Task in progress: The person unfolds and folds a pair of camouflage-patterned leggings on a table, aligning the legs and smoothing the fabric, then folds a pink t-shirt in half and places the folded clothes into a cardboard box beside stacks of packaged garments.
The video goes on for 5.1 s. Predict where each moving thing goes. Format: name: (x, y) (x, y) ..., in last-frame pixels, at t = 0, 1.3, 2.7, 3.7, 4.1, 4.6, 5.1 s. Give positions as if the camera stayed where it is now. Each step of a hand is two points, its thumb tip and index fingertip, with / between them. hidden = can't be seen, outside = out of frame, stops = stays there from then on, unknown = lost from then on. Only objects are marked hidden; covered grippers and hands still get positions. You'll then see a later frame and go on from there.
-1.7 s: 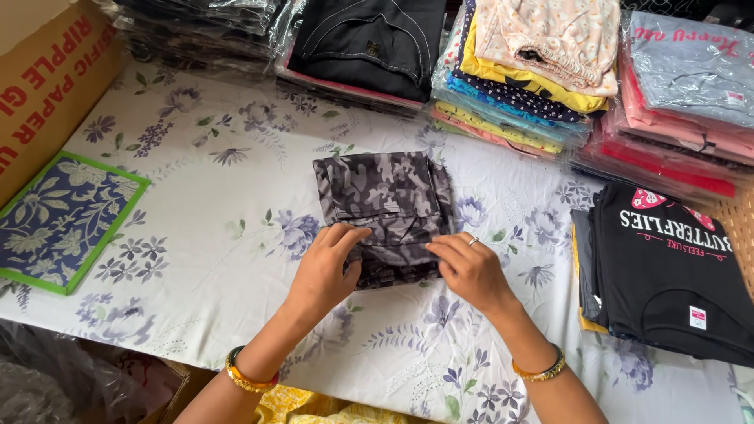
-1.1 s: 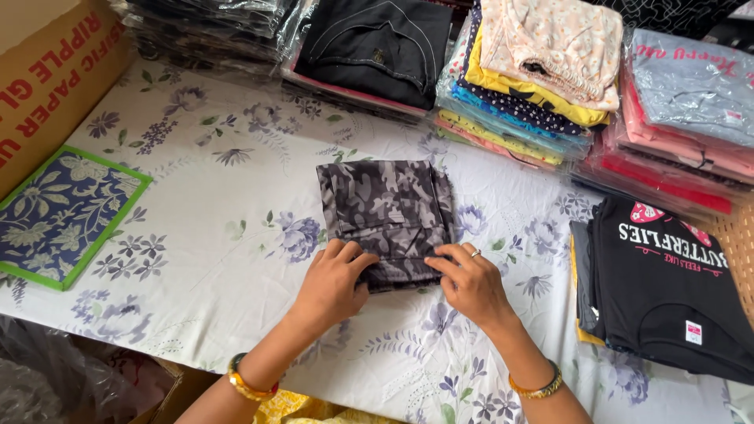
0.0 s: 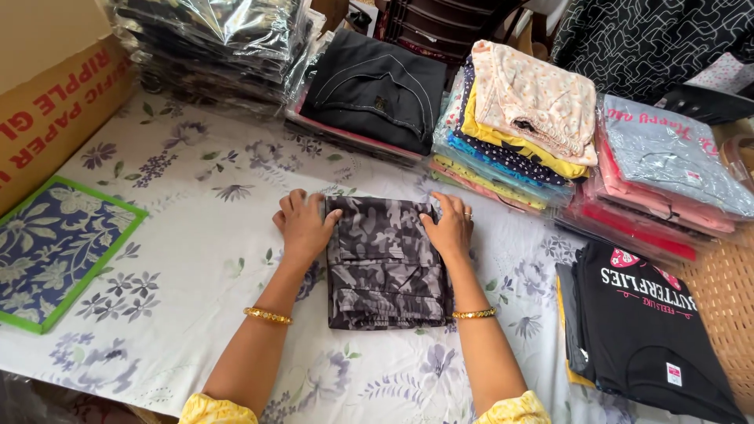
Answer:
left hand: (338, 214)/(322, 195) (438, 219)/(444, 218) (443, 223)/(444, 205) (441, 217)/(446, 193) (442, 230)/(450, 206) (346, 231)/(349, 203) (359, 254)/(347, 214)
right hand: (425, 215)/(434, 194) (445, 241)/(458, 215) (446, 245)/(445, 216) (452, 226)/(460, 212) (444, 232)/(450, 218) (434, 268)/(450, 238) (434, 272)/(444, 238)

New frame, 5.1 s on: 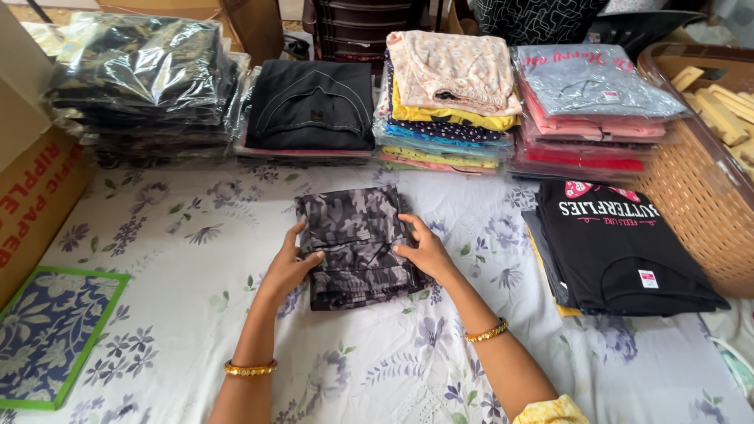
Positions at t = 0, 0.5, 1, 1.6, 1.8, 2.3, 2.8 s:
grey camouflage leggings: (358, 247) (353, 246) (349, 243) (351, 248) (330, 254) (166, 203) outside
left hand: (322, 253)/(303, 221) (319, 265)/(315, 228) (321, 266)/(317, 219) (323, 268)/(320, 221) (300, 277)/(299, 225) (127, 228)/(131, 166) (50, 5)/outside
right hand: (396, 250)/(398, 217) (392, 256)/(389, 220) (388, 259)/(387, 218) (385, 265)/(384, 221) (367, 271)/(365, 223) (208, 236)/(209, 177) (148, 45)/outside

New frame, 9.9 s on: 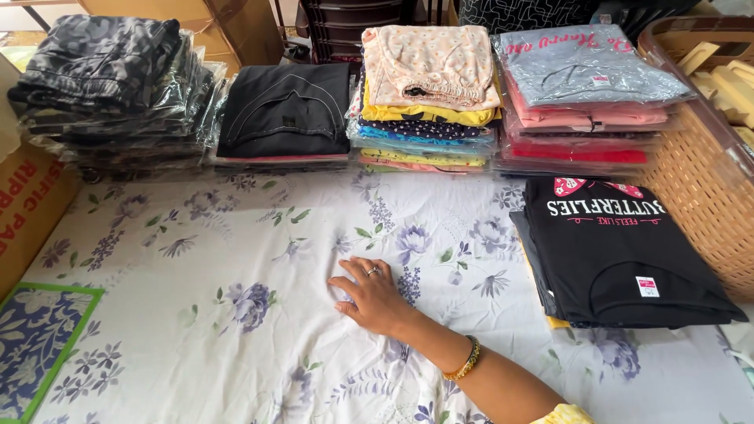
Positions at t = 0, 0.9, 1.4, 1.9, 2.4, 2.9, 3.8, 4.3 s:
pink t-shirt: hidden hidden hidden hidden (170, 379) (76, 367) (238, 271) (389, 267)
right hand: (336, 308)/(332, 282) (334, 308)/(329, 281) (334, 306)/(330, 280) (333, 306)/(326, 276) (360, 280)/(366, 261) (366, 273)/(362, 254) (486, 147)/(479, 135) (517, 137)/(500, 115)

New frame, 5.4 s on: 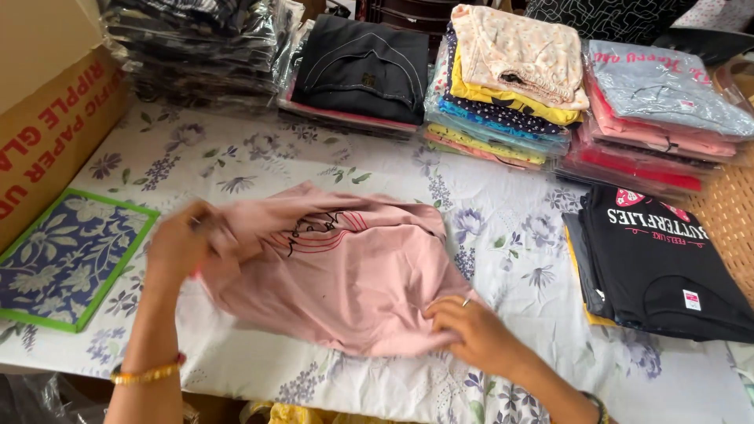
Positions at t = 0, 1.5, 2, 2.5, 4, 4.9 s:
pink t-shirt: (342, 271) (413, 234) (402, 204) (393, 199) (379, 252) (374, 206)
left hand: (216, 226)/(212, 214) (269, 53)/(276, 36) (283, 208)/(284, 174) (212, 281)/(182, 235) (265, 151)/(233, 134) (252, 111)/(235, 98)
right hand: (443, 343)/(440, 331) (611, 155)/(624, 137) unknown

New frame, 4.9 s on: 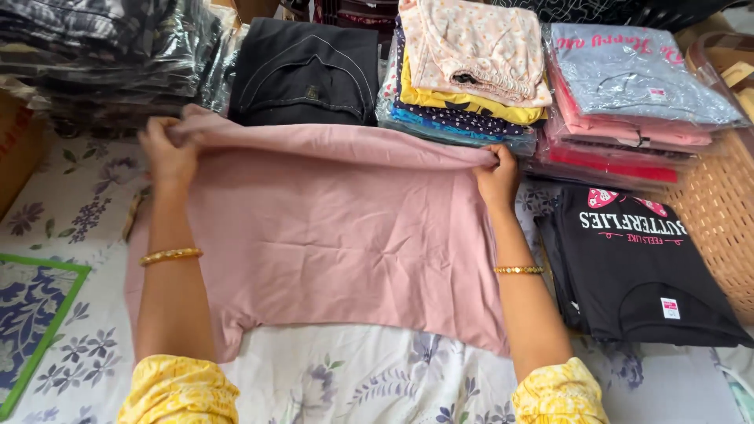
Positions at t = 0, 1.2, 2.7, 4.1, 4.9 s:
pink t-shirt: (336, 230) (316, 235) (324, 211) (320, 275) (329, 243)
left hand: (191, 137)/(169, 126) (163, 356)/(138, 311) (156, 225)/(137, 216) (182, 246)/(174, 215) (184, 120)/(173, 117)
right hand: (477, 167)/(485, 150) (508, 341)/(495, 317) (501, 252)/(489, 243) (494, 240)/(492, 218) (484, 163)/(484, 157)

